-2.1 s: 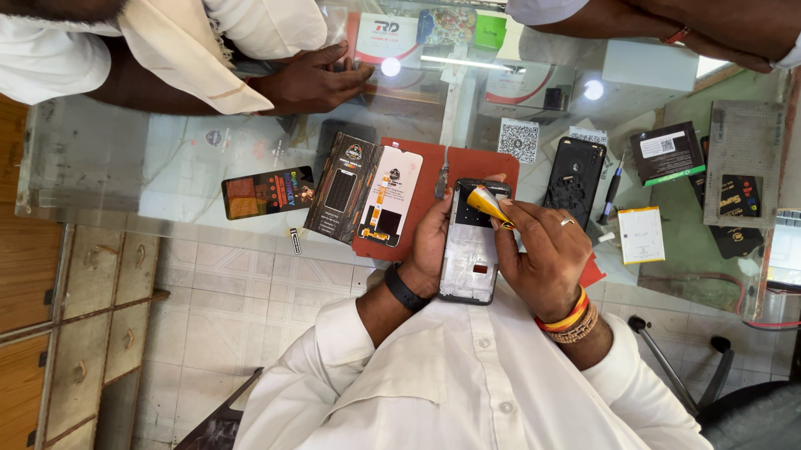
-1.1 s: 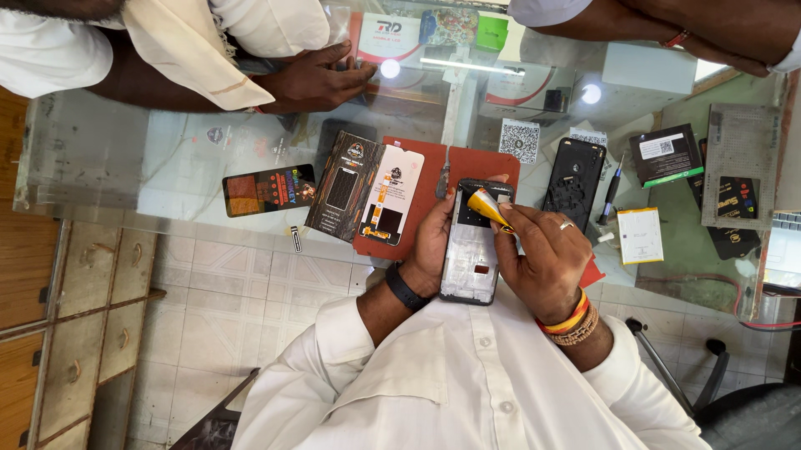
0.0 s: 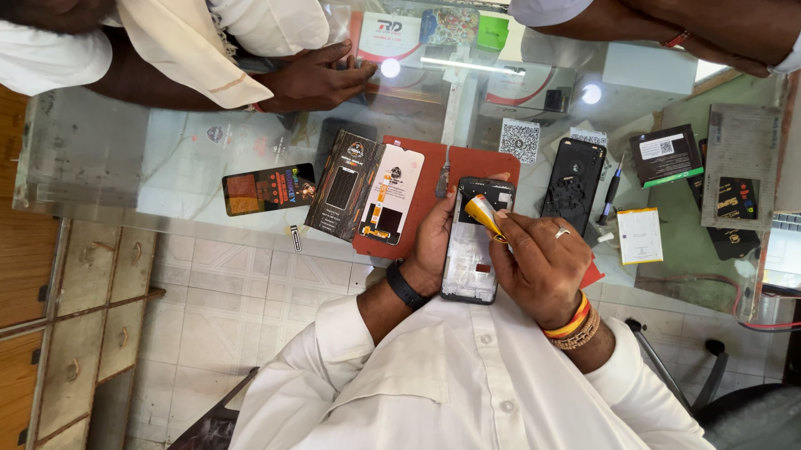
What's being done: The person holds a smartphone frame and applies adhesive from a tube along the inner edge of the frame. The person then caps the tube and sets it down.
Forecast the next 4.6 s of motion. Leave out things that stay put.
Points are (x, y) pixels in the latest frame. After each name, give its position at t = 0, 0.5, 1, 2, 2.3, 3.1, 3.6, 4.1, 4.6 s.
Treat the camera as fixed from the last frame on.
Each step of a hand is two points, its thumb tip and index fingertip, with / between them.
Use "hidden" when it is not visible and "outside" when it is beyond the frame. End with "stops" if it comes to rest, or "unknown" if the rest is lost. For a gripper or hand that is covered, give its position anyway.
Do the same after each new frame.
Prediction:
right hand: (499, 230)/(500, 213) (495, 235)/(497, 216) (500, 232)/(501, 217) (495, 236)/(494, 221) (494, 238)/(495, 222) (494, 238)/(494, 223) (490, 238)/(493, 223) stops

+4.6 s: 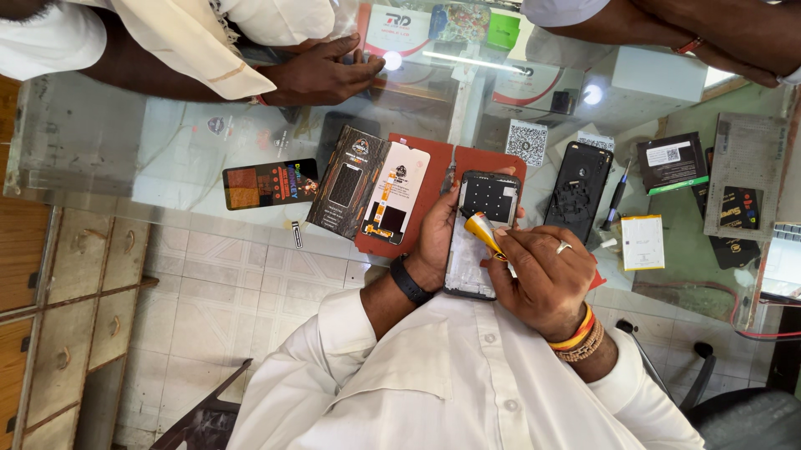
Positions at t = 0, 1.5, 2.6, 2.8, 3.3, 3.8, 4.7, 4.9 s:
smartphone frame: (482, 236) (482, 234) (481, 232) (481, 231) (482, 229) (482, 225) (485, 221) (484, 219)
left hand: (458, 182)/(509, 172) (458, 181)/(508, 170) (456, 178)/(508, 166) (459, 178)/(508, 164) (458, 174)/(508, 163) (460, 173)/(508, 162) (459, 168)/(510, 157) (460, 167)/(511, 153)

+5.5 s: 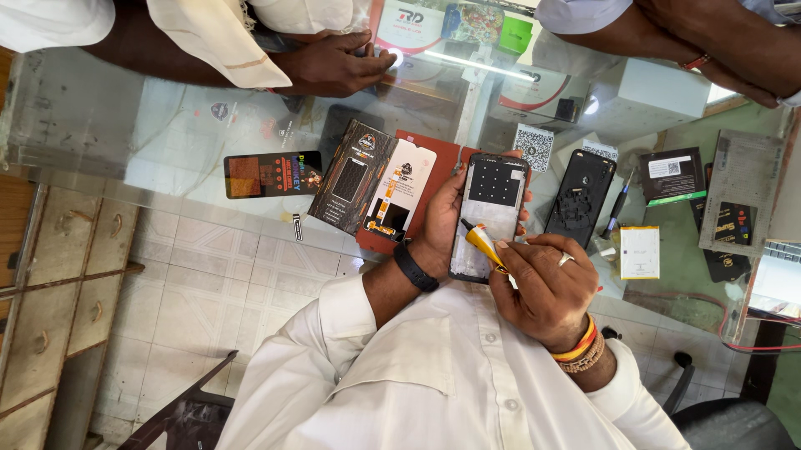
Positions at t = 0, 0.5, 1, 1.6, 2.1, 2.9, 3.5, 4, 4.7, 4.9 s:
smartphone frame: (488, 219) (489, 217) (488, 216) (487, 215) (486, 213) (485, 209) (485, 204) stops
yellow adhesive tube: (484, 244) (484, 245) (481, 246) (481, 250) (479, 251) (478, 251) (475, 252) stops
left hand: (466, 165)/(518, 153) (463, 161)/(517, 153) (460, 160)/(515, 152) (459, 161)/(518, 151) (457, 164)/(512, 149) (459, 159)/(510, 143) (458, 156)/(510, 140) (456, 154)/(508, 138) (453, 154)/(506, 141) (455, 153)/(510, 146)
right hand: (496, 258)/(500, 244) (494, 261)/(500, 246) (495, 264)/(499, 248) (493, 265)/(498, 251) (493, 267)/(495, 253) (490, 267)/(494, 251) (489, 268)/(492, 252) stops

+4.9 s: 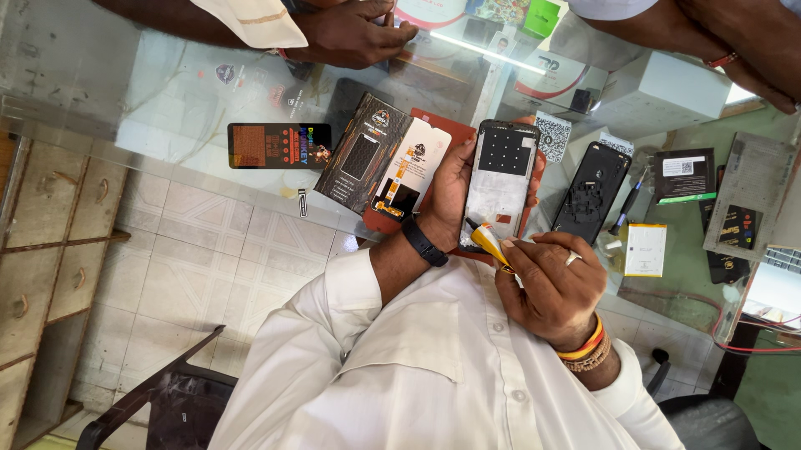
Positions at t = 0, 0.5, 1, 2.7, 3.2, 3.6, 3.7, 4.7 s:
smartphone frame: (499, 186) (499, 184) (499, 182) (500, 175) (498, 173) (498, 173) (497, 172) (496, 166)
left hand: (474, 136)/(531, 132) (474, 132)/(533, 134) (471, 132)/(532, 117) (476, 121)/(533, 106) (474, 121)/(530, 106) (473, 120)/(529, 104) (473, 119)/(529, 102) (469, 114)/(524, 105)

